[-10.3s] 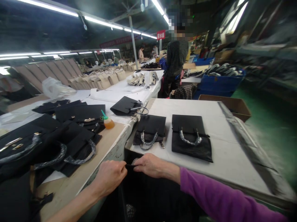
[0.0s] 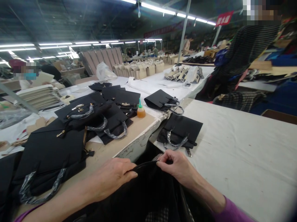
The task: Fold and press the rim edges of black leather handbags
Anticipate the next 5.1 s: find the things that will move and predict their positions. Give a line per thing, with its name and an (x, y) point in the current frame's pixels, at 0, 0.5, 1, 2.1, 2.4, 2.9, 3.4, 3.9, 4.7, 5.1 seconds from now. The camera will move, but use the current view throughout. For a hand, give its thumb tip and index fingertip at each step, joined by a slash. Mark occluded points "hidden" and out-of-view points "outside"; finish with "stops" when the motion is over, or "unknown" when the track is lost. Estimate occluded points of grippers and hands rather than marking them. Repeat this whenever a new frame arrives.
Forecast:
black leather handbag: (142, 194) (143, 192) (156, 189) (163, 191) (168, 196) (177, 211) (170, 203) (170, 206) outside (178, 220)
left hand: (137, 171)/(132, 179) (144, 169)/(137, 177) (153, 164)/(154, 168) (172, 166)/(169, 167) (173, 166)/(169, 172) (162, 179)/(160, 180) (162, 177)/(165, 174) (170, 180)/(168, 182) (184, 189)/(188, 196) (181, 188)/(182, 196)
right hand: (159, 162)/(162, 165) (161, 162)/(164, 164) (167, 166)/(167, 167) (176, 162)/(176, 161) outside/(198, 178) outside/(208, 203) (211, 211)/(199, 196) outside/(205, 205) outside outside/(211, 216)

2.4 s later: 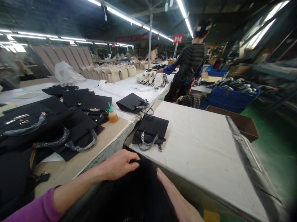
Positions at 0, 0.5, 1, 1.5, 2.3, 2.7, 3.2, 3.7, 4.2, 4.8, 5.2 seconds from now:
black leather handbag: (132, 194) (141, 206) (138, 200) (136, 204) (144, 216) (142, 213) (140, 211) (142, 209) (140, 211) (141, 213) (143, 216)
left hand: (139, 164)/(136, 171) (126, 180)/(126, 181) (129, 178)/(134, 173) (134, 178)/(135, 181) (146, 182)/(151, 187) (145, 182)/(147, 189) (142, 181)/(141, 187) (141, 180)/(141, 185) (143, 185)/(145, 188) (155, 192)/(151, 193) (156, 194)/(146, 193)
right hand: (159, 217)/(156, 169) (177, 207)/(168, 187) (170, 193)/(163, 183) (174, 202)/(166, 189) (181, 218)/(171, 202) (179, 210)/(170, 197) (178, 204)/(170, 199) (164, 198)/(167, 204) (165, 205)/(173, 212) (165, 198)/(163, 204) (165, 197)/(172, 212)

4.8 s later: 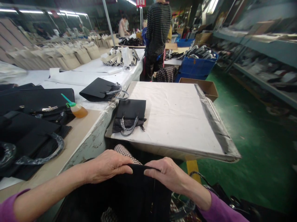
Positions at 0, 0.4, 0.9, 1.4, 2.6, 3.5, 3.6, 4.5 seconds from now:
black leather handbag: (123, 194) (125, 196) (128, 197) (118, 195) (121, 184) (127, 186) (126, 184) (122, 182)
left hand: (134, 170)/(132, 172) (136, 171)/(126, 174) (138, 173)/(127, 175) (114, 174)/(120, 167) (108, 160)/(109, 163) (111, 163)/(113, 163) (107, 165)/(110, 163) (105, 165)/(105, 162)
right hand: (145, 171)/(145, 176) (145, 170)/(153, 179) (168, 176)/(159, 180) (144, 168)/(149, 178) (127, 155)/(126, 160) (121, 161)/(119, 161) (121, 161)/(120, 164) (121, 160)/(123, 165)

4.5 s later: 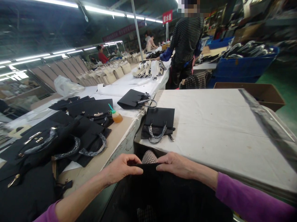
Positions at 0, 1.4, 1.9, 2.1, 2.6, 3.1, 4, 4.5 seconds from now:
black leather handbag: (160, 194) (158, 215) (156, 207) (154, 207) (146, 218) outside (161, 209) outside
left hand: (143, 171)/(142, 168) (147, 178)/(145, 180) (144, 175)/(145, 175) (143, 174)/(145, 176) (138, 179)/(143, 174) outside unknown
right hand: (157, 169)/(158, 175) (153, 176)/(151, 179) (152, 172)/(150, 175) (151, 173)/(150, 176) (143, 172)/(146, 175) (142, 172)/(146, 176) (158, 135)/(157, 145) (188, 181)/(179, 181)

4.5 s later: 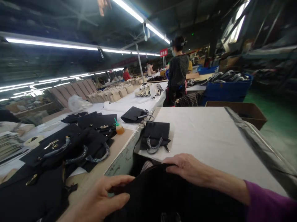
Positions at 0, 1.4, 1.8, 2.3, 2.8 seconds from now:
black leather handbag: (165, 196) (152, 183) (159, 186) (162, 182) (159, 179)
left hand: (131, 193)/(140, 179) (151, 178)/(152, 181) (137, 174)/(137, 183) (139, 175)/(139, 183) (139, 173)/(140, 180)
right hand: (167, 168)/(163, 169) (169, 168)/(164, 169) (159, 167)/(157, 167) (153, 161)/(147, 160) (153, 146)/(151, 150)

